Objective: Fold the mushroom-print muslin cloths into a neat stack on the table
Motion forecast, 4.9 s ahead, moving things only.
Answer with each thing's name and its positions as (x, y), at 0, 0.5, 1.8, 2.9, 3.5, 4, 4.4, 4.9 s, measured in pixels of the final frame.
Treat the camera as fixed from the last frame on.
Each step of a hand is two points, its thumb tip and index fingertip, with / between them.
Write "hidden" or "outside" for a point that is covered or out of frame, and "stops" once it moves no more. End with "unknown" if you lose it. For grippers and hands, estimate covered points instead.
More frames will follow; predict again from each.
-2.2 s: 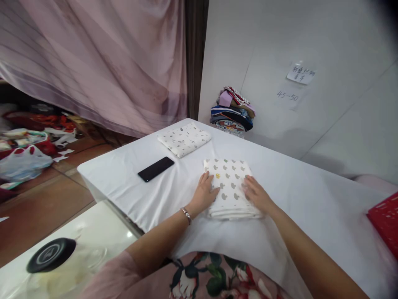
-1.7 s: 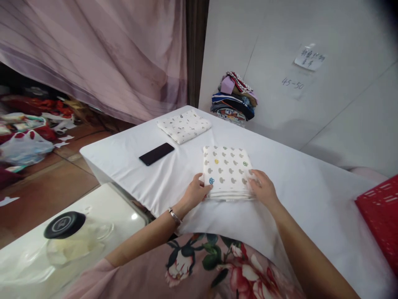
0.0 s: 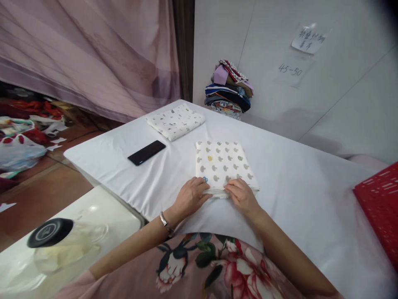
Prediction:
left hand: (211, 194)/(210, 190) (209, 193)/(209, 191) (206, 189)/(208, 191) (203, 188)/(204, 192) (203, 193)/(206, 194) (205, 192)/(206, 192) stops
right hand: (228, 189)/(222, 189) (225, 192)/(221, 189) (226, 190)/(222, 187) (226, 189)/(221, 187) (225, 189)/(221, 188) (264, 184)/(258, 181) (258, 187)/(252, 183) (259, 186)/(255, 186)

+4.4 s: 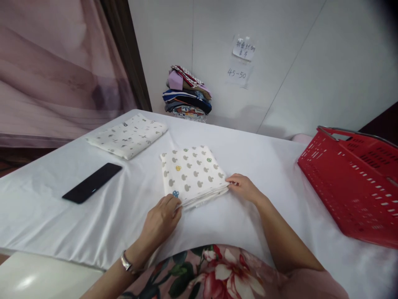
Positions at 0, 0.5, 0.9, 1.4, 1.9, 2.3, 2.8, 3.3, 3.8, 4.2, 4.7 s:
left hand: (178, 208)/(179, 207) (179, 208)/(180, 208) (192, 201)/(191, 200) (192, 201)/(191, 203) (198, 198)/(197, 198) (199, 195)/(197, 198) (200, 195)/(197, 198) (202, 193)/(199, 197) (203, 199)/(201, 202) (198, 190)/(199, 183) (199, 194)/(200, 182)
right hand: (230, 185)/(225, 183) (231, 183)/(228, 185) (226, 185)/(219, 186) (227, 183)/(222, 186) (223, 188)/(217, 187) (221, 187)/(217, 187) (221, 187)/(216, 187) (225, 185)/(220, 187) (222, 190)/(220, 192) (222, 191)/(222, 194) (197, 166)/(195, 156)

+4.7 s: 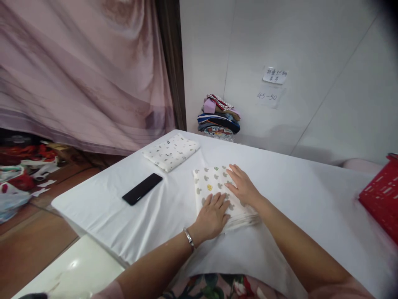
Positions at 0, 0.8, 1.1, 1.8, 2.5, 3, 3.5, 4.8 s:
white mushroom-print muslin cloth: (223, 194) (225, 197) (225, 196) (221, 170) stops
left hand: (228, 216)/(230, 202) (201, 186)/(193, 179) (206, 184)/(201, 184) (207, 169)/(202, 164) (213, 182)/(212, 186) (212, 182)/(213, 186) (214, 187)/(215, 188) (215, 185)/(214, 190)
right hand: (228, 185)/(226, 175) (233, 181)/(234, 174) (238, 187)/(245, 176) (236, 169)/(240, 164) (230, 182)/(228, 186) (228, 183)/(226, 186) (228, 187)/(225, 188) (227, 174)/(229, 168)

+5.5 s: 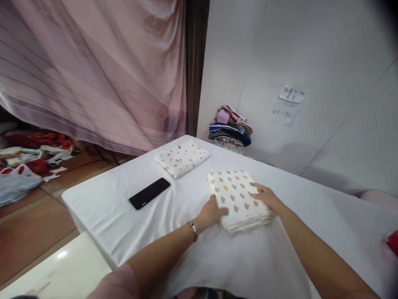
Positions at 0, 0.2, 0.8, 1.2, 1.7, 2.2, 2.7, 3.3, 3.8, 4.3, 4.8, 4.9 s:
white mushroom-print muslin cloth: (238, 197) (241, 203) (246, 204) (241, 205) (242, 204) (244, 213) (239, 196) stops
left hand: (224, 209)/(217, 199) (225, 211)/(222, 207) (227, 187)/(226, 180) (226, 187)/(226, 179) (221, 185)/(214, 176) (225, 202)/(219, 197) (223, 182)/(211, 179) (221, 202)/(218, 190) (236, 214)/(235, 217) stops
right hand: (252, 194)/(252, 184) (256, 196)/(254, 186) (229, 213)/(228, 198) (243, 188)/(244, 178) (254, 190)/(257, 182) (262, 210)/(259, 211) (262, 201)/(257, 202) (274, 219)/(273, 213) (257, 221)/(252, 222) (258, 222)/(254, 225) (255, 224)/(252, 225) (255, 223)/(252, 225)

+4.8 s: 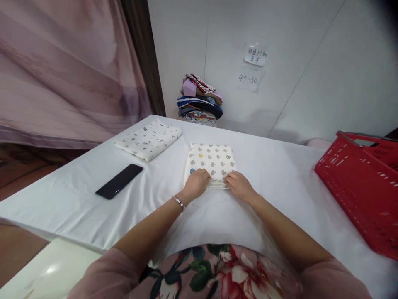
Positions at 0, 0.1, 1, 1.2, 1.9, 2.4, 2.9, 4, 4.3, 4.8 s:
left hand: (210, 178)/(210, 181) (210, 177)/(210, 181) (210, 183)/(210, 185) (209, 184)/(209, 184) (210, 183)/(209, 185) (214, 178)/(210, 182) (210, 184)/(210, 186) (208, 175)/(208, 166) stops
right hand: (226, 181)/(224, 183) (226, 181)/(224, 183) (226, 185)/(224, 185) (227, 183)/(226, 186) (226, 186)/(225, 186) (228, 187)/(224, 188) (210, 172)/(207, 164) (214, 155)/(217, 149) (208, 155)/(210, 149) (215, 164)/(217, 157)

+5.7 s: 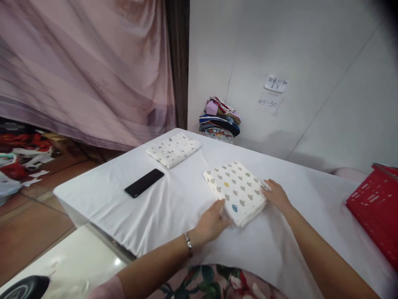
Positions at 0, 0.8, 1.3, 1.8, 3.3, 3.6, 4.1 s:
white mushroom-print muslin cloth: (237, 190) (237, 189) (236, 184) (233, 185) (238, 201) stops
left hand: (227, 217)/(223, 199) (203, 173)/(206, 171) (228, 191)/(231, 185) (230, 195)/(232, 189) (232, 215)/(234, 204) (222, 196)/(221, 186) (217, 190)/(215, 192)
right hand: (263, 188)/(261, 179) (230, 222)/(226, 205) (234, 222)/(231, 205) (269, 190)/(267, 193) (243, 201)/(246, 190) (244, 202)/(247, 191) (235, 198)/(238, 188)

